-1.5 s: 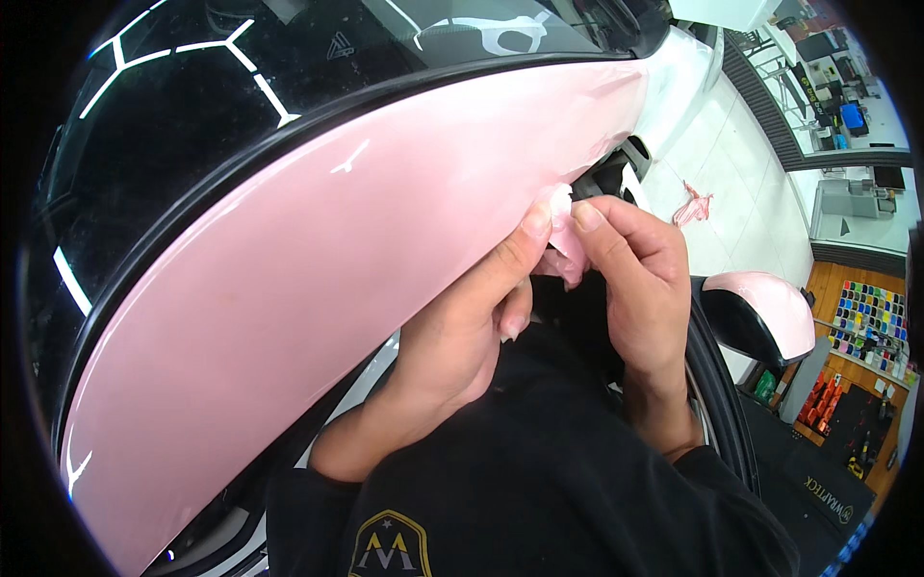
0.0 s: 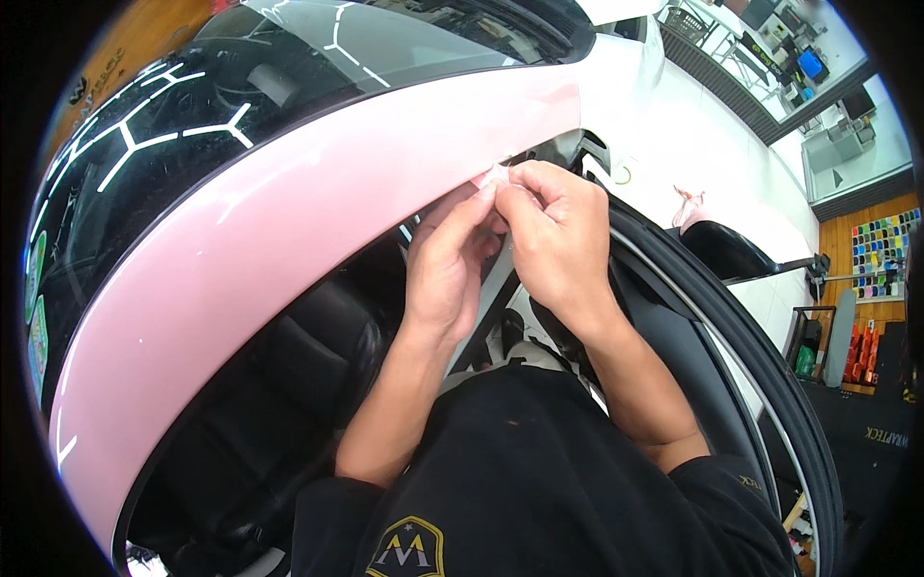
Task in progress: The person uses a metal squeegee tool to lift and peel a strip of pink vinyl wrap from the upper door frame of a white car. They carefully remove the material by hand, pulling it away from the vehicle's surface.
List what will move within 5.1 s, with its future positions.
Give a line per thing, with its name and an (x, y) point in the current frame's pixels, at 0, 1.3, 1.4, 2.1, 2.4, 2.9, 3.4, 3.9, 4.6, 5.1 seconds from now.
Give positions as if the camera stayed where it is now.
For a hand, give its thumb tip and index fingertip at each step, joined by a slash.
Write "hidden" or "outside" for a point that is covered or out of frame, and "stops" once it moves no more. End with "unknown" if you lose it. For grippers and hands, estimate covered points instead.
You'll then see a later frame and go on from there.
pink vinyl strip: (492, 179) (429, 294) (429, 301) (397, 327) (422, 317) (454, 274) (420, 288) (432, 319) (399, 282) (370, 292)
left hand: (479, 185)/(498, 173) (423, 313)/(472, 314) (421, 329)/(469, 329) (355, 272)/(419, 251) (374, 229)/(427, 222) (387, 261)/(389, 246) (432, 322)/(434, 306) (352, 273)/(378, 257) (343, 286)/(342, 282) (341, 300)/(341, 296)
right hand: (505, 184)/(504, 205) (431, 250)/(437, 293) (431, 270)/(432, 307) (415, 352)/(412, 360) (438, 361)/(448, 366) (492, 277)/(486, 303) (392, 235)/(363, 270) (385, 238)/(360, 275) (429, 193)/(388, 242) (363, 254)/(375, 294)

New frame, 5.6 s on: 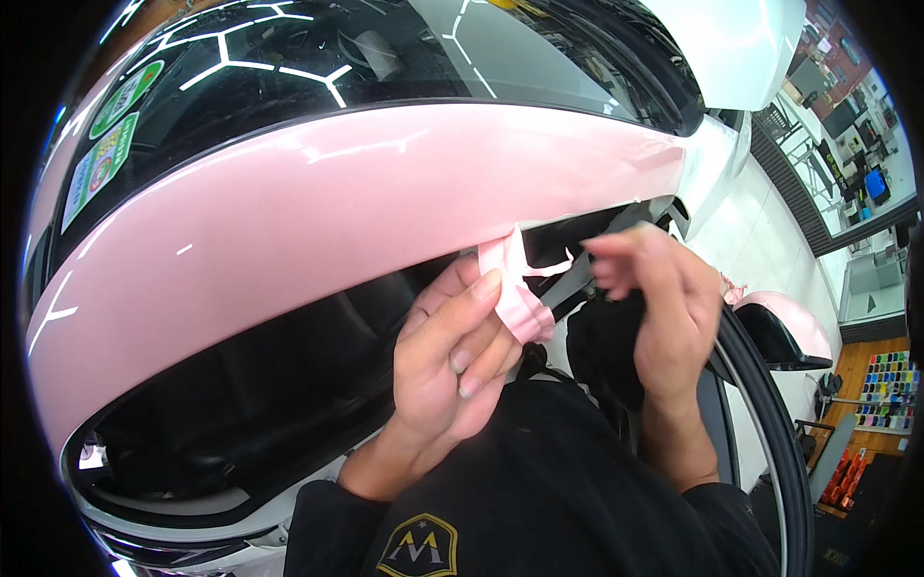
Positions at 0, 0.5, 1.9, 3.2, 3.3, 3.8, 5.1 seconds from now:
pink vinyl strip: (515, 288) (500, 280) (395, 374) (209, 407) (202, 420) (184, 446) (143, 443)
left hand: (480, 275)/(499, 278) (476, 300)/(500, 301) (364, 310)/(394, 350) (249, 547)/(279, 542) (223, 523)/(255, 516) (108, 487)/(129, 459) (127, 500)/(141, 512)
right hand: (637, 241)/(598, 252) (504, 266)/(500, 293) (417, 422)/(413, 430) (201, 517)/(231, 527) (203, 533)/(224, 539) (228, 572)/(225, 561) (254, 476)/(246, 453)

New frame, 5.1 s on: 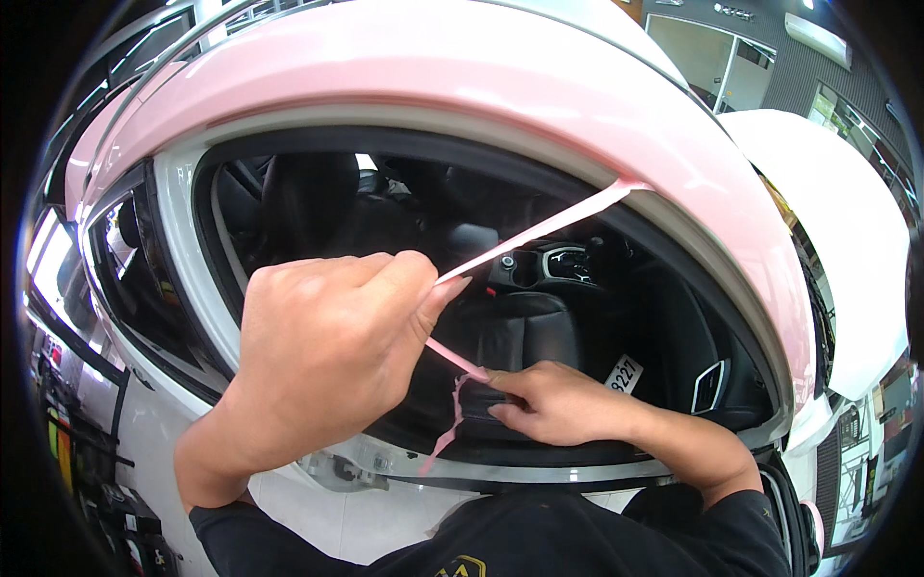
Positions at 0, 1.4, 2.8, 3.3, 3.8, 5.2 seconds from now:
pink vinyl strip: (462, 271) (437, 216) (348, 274) (279, 217) (255, 263) (366, 471)
left hand: (437, 280)/(403, 311) (425, 269)/(357, 292) (344, 163)/(309, 188) (216, 240)/(210, 256) (167, 305)/(165, 318) (138, 467)/(142, 457)
right hand: (503, 413)/(487, 388) (620, 157)/(564, 195) (344, 371)/(357, 307) (310, 163)/(301, 169) (285, 131)/(241, 145) (456, 495)/(447, 487)

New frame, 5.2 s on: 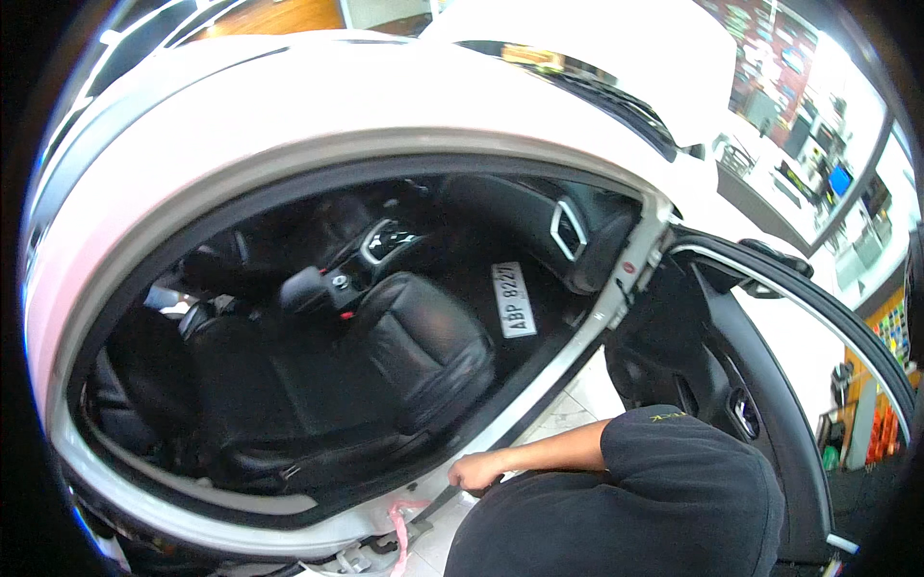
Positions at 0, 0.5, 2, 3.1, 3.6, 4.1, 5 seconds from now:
pink vinyl strip: (400, 531) (443, 486) stops
right hand: (469, 485)/(457, 486) (522, 421)/(524, 421) (670, 200)/(675, 186) (668, 191)/(673, 181) (665, 188)/(666, 182) (660, 192)/(665, 179) (673, 232)/(676, 223)

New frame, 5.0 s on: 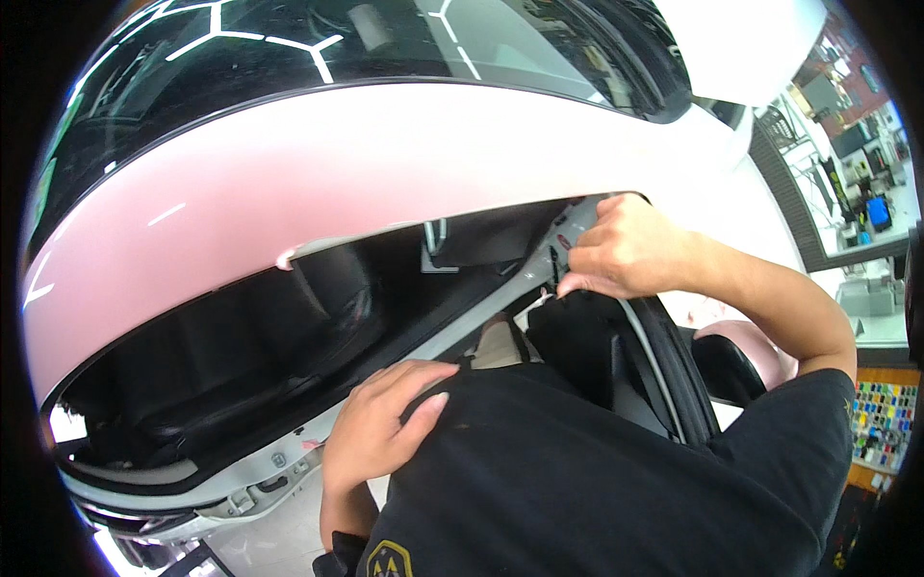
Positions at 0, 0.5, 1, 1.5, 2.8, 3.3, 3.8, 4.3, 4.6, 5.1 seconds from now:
pink vinyl wrap sheet: (368, 173) (368, 173) (368, 173) (368, 173) (311, 194) (297, 175) (317, 164) (271, 181) (280, 178) (279, 150)
left hand: (441, 402)/(448, 372) (310, 279)/(273, 234) (285, 255)/(292, 251) (277, 236)/(268, 239) (283, 255)/(243, 172) (283, 257)/(261, 216) (251, 228)/(253, 221) (102, 409)/(98, 362) (260, 262)/(291, 257) (304, 245)/(323, 255)
right hand: (573, 281)/(587, 267) (466, 264)/(464, 252) (459, 270)/(470, 257) (413, 267)/(409, 256) (346, 233)/(349, 187) (317, 232)/(348, 197) (344, 251)/(347, 175) (307, 217)/(331, 176) (306, 201)/(343, 173) (291, 188)/(323, 168)

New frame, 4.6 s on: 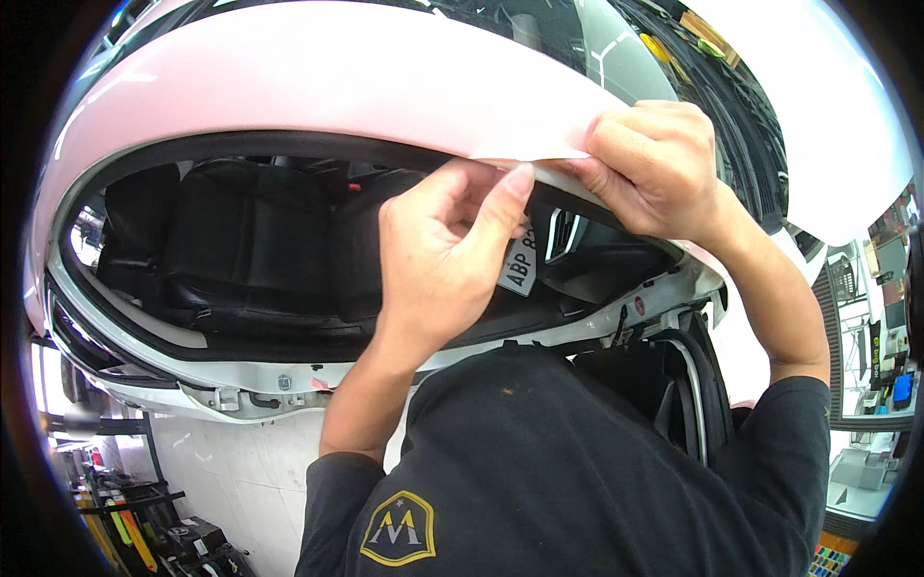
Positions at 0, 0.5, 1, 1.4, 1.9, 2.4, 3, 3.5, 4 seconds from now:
pink vinyl wrap sheet: (520, 130) (531, 113) (526, 115) (527, 117) (517, 132) (537, 125) (571, 110) (608, 138) (541, 147)
left hand: (519, 176)/(521, 191) (538, 188)/(539, 205) (477, 342)/(473, 342) (407, 341)/(442, 320) (388, 405)/(361, 393) (519, 174)/(517, 81) (526, 129)/(513, 105) (556, 136)/(561, 107) (538, 178)/(574, 78)
right hand: (568, 159)/(602, 158) (570, 143)/(591, 146) (567, 152)/(586, 147) (576, 172)/(600, 158) (569, 173)/(590, 164) (575, 183)/(598, 164) (590, 174)/(621, 166) (624, 183)/(679, 156) (604, 160)/(605, 146)

